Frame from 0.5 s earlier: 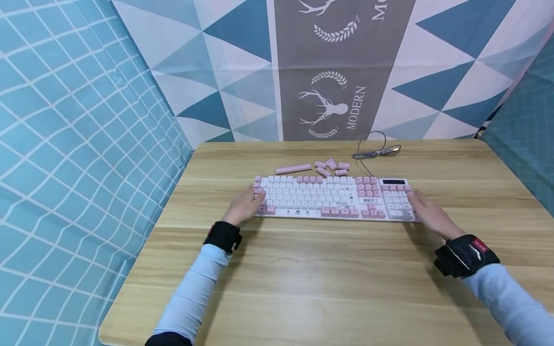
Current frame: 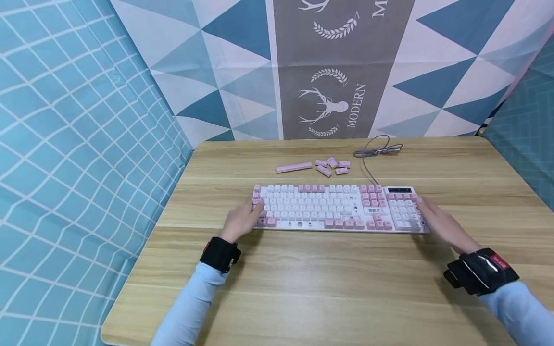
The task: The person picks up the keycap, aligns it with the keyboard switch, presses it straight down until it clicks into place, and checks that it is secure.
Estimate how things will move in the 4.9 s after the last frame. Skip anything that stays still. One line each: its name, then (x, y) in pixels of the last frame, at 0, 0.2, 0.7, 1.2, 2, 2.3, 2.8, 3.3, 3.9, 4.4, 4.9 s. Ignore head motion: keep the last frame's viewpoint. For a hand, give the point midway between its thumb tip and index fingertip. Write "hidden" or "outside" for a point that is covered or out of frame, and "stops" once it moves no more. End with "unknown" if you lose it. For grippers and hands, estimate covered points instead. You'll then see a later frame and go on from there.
long pink spacebar keycap: (294, 167) (294, 167) (294, 167) (294, 167) (300, 166) (299, 167) (303, 205) (298, 232) stops
left hand: (252, 198) (252, 202) (250, 209) (251, 185) (279, 166) (279, 172) (280, 207) (279, 232) stops
right hand: (421, 198) (424, 204) (428, 212) (426, 216) (426, 219) (418, 221) (343, 223) (310, 246) (312, 248) (311, 251) (310, 254)

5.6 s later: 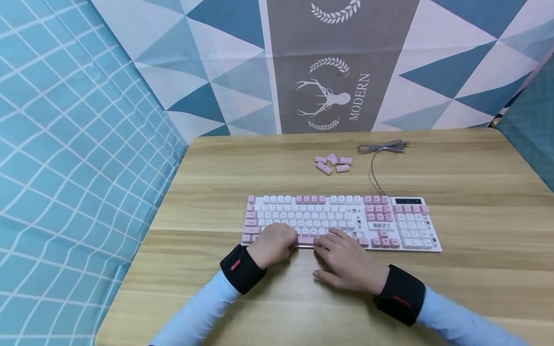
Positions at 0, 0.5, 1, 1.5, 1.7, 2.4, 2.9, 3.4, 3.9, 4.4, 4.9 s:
wide pink shift keycap: (324, 168) (324, 168) (324, 168) (326, 172) (327, 174) (330, 181) (364, 226) (363, 231) stops
left hand: (284, 249) (289, 251) (309, 180) (323, 171) (321, 172) (322, 181) (353, 227) (352, 229) (351, 230) (350, 230) (346, 233)
right hand: (310, 263) (312, 256) (332, 243) (338, 245) (348, 242) (422, 237) (417, 238) (413, 241) (360, 257) stops

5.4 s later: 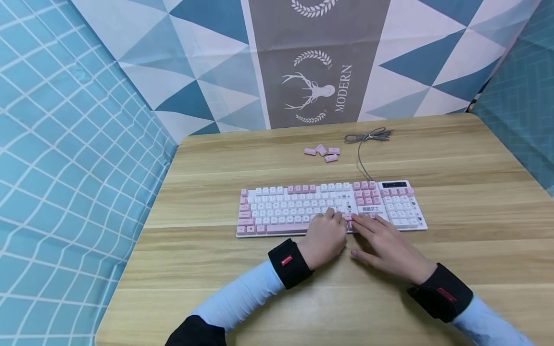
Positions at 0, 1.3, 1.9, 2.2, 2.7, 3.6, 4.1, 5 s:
pink L-shaped enter keycap: (321, 149) (321, 149) (321, 149) (321, 149) (323, 150) (325, 153) (351, 198) (349, 208)
left hand: (339, 229) (344, 229) (330, 218) (313, 173) (323, 155) (322, 157) (349, 204) (345, 208)
right hand: (348, 240) (346, 238) (411, 218) (406, 219) (403, 219) (398, 222) (392, 223) (347, 226)

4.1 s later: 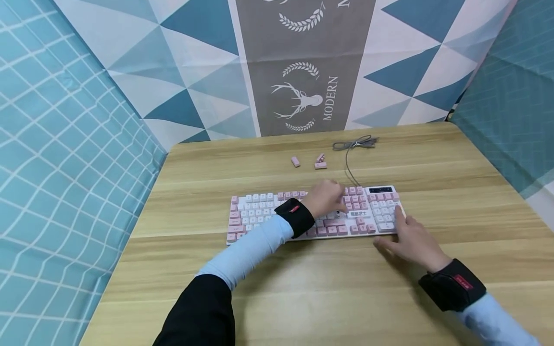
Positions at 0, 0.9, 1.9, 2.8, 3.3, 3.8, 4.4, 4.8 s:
left hand: (340, 208) (336, 212) (333, 216) (328, 217) (333, 216) stops
right hand: (381, 225) (339, 230) stops

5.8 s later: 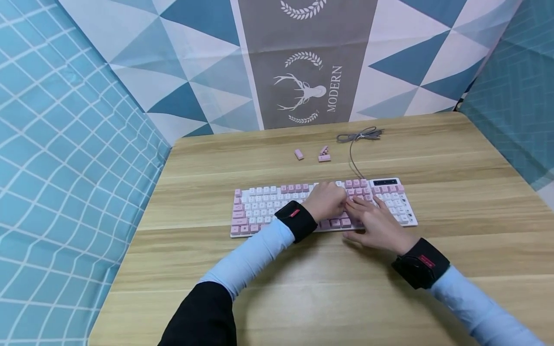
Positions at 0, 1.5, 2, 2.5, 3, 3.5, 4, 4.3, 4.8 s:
small oblong pink keycap: (299, 154) (299, 154) (299, 154) (301, 154) (320, 169) (323, 168) (337, 170) (358, 181) hidden
left hand: (336, 205) (327, 203) (298, 166) (302, 164) (312, 163) (314, 172) (332, 172) (356, 182) (396, 200)
right hand: (341, 221) (363, 219) (389, 222) (389, 222) (390, 222) (390, 222) (389, 222) (389, 222) (396, 224)

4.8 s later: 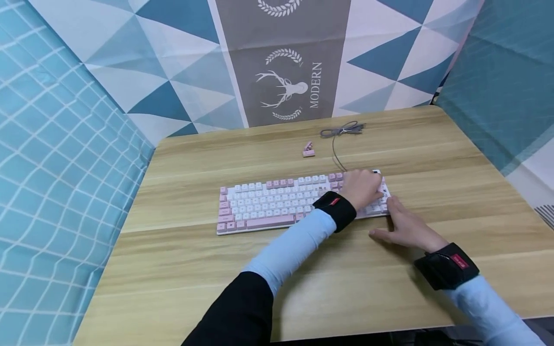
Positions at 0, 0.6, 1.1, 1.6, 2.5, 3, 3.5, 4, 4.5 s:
left hand: (375, 192) (386, 186) (384, 188) (385, 197) (389, 200) (392, 197) (389, 196) (388, 199) (388, 201)
right hand: (376, 215) (384, 203) (383, 202) (383, 202) (383, 205) (387, 202) (387, 196) (387, 199) (386, 201)

